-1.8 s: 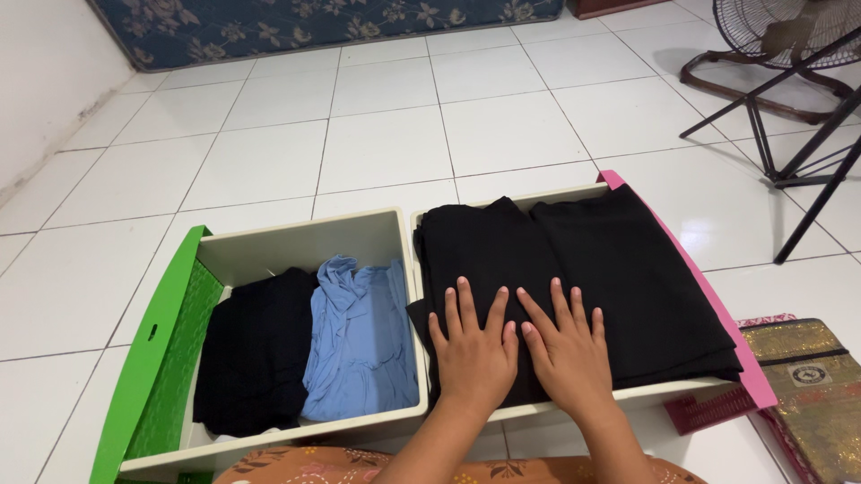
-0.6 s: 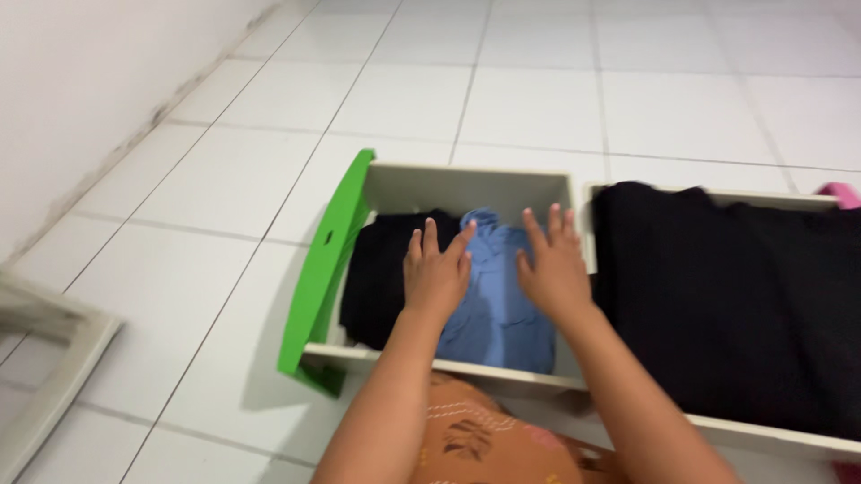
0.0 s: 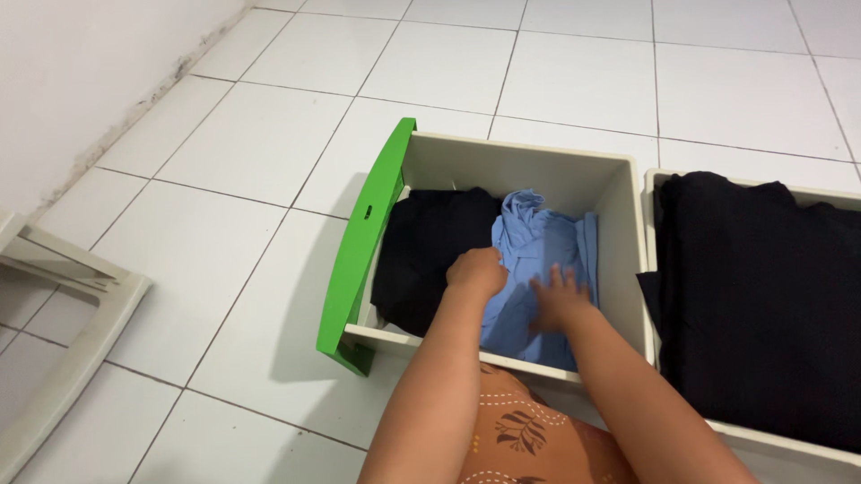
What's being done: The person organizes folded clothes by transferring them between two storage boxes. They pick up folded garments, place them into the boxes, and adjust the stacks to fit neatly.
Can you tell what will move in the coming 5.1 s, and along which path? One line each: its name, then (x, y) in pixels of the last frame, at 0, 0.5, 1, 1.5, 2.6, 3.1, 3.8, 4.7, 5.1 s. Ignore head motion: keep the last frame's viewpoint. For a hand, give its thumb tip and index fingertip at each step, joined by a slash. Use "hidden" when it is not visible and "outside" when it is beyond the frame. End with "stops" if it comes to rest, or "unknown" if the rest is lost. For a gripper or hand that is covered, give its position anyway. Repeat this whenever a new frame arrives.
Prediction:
light blue buttoned shirt: (533, 276) (534, 279) (533, 276) (570, 259) (828, 342) (833, 343) (830, 345) (810, 341) (819, 348)
left hand: (500, 270)/(497, 259) (500, 273)/(501, 260) (506, 272)/(504, 262) (521, 236)/(482, 209) (802, 341)/(804, 303) (739, 291)/(726, 245) (737, 300)/(701, 254) (748, 302)/(725, 267) (755, 312)/(738, 261)
right hand: (531, 328)/(534, 276) (555, 291)/(558, 281) (564, 278)/(563, 246) (590, 235)/(569, 182) (814, 362)/(846, 323) (828, 360)/outside (828, 364)/outside (849, 292)/outside outside

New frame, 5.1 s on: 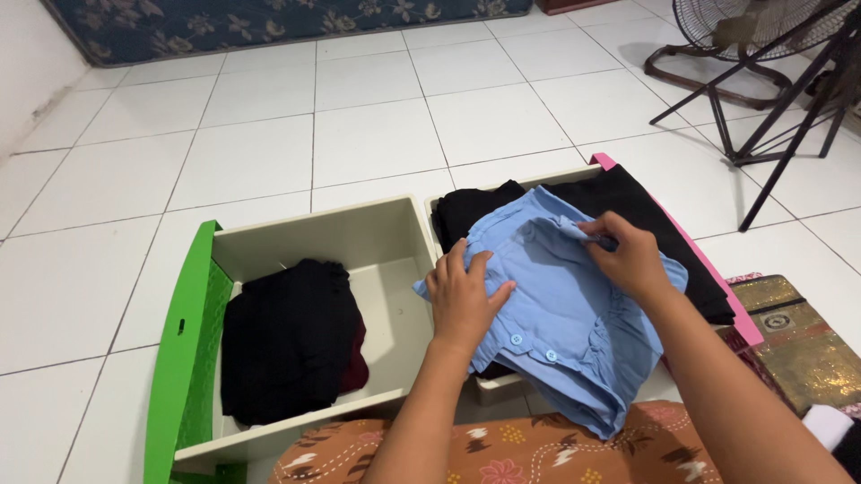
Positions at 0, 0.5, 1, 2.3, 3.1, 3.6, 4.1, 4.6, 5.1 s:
light blue buttoned shirt: (558, 296) (559, 296) (593, 298) (611, 306) (592, 311) (582, 306) (580, 304) (576, 294) (568, 293)
left hand: (512, 287)/(487, 254) (514, 286)/(490, 251) (566, 317)/(562, 287) (598, 256)/(611, 284) (556, 311)/(577, 284) (531, 307)/(562, 283) (537, 302)/(553, 279) (619, 317)/(626, 286) (676, 295)/(682, 263)
right hand: (588, 245)/(594, 231) (605, 270)/(610, 266) (726, 237)/(728, 241) (637, 301)/(663, 264) (628, 301)/(649, 272) (611, 307)/(639, 272) (609, 304)/(633, 269) (646, 337)/(701, 301) (654, 356)/(657, 359)

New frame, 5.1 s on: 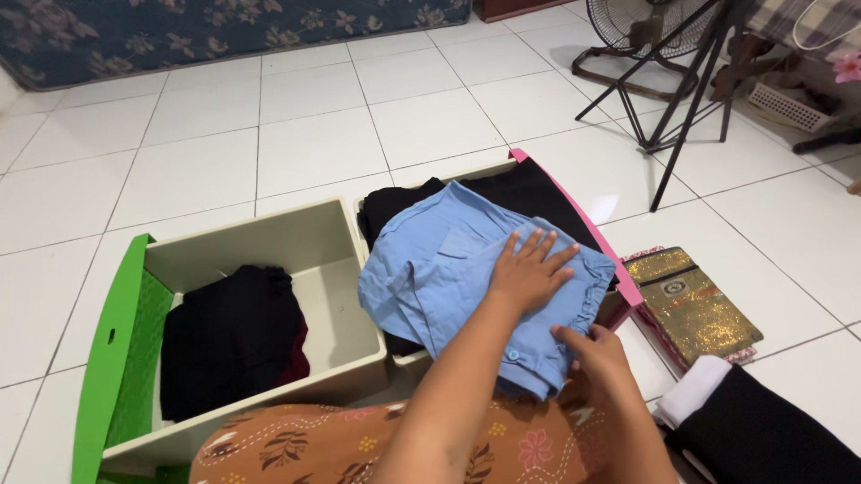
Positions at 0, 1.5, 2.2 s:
light blue buttoned shirt: (482, 280) (440, 256) (421, 226)
left hand: (571, 273)/(576, 245) (405, 232)/(397, 209) (389, 222)/(386, 236)
right hand: (555, 329)/(562, 333) (463, 267)/(484, 262) (413, 233)/(440, 192)

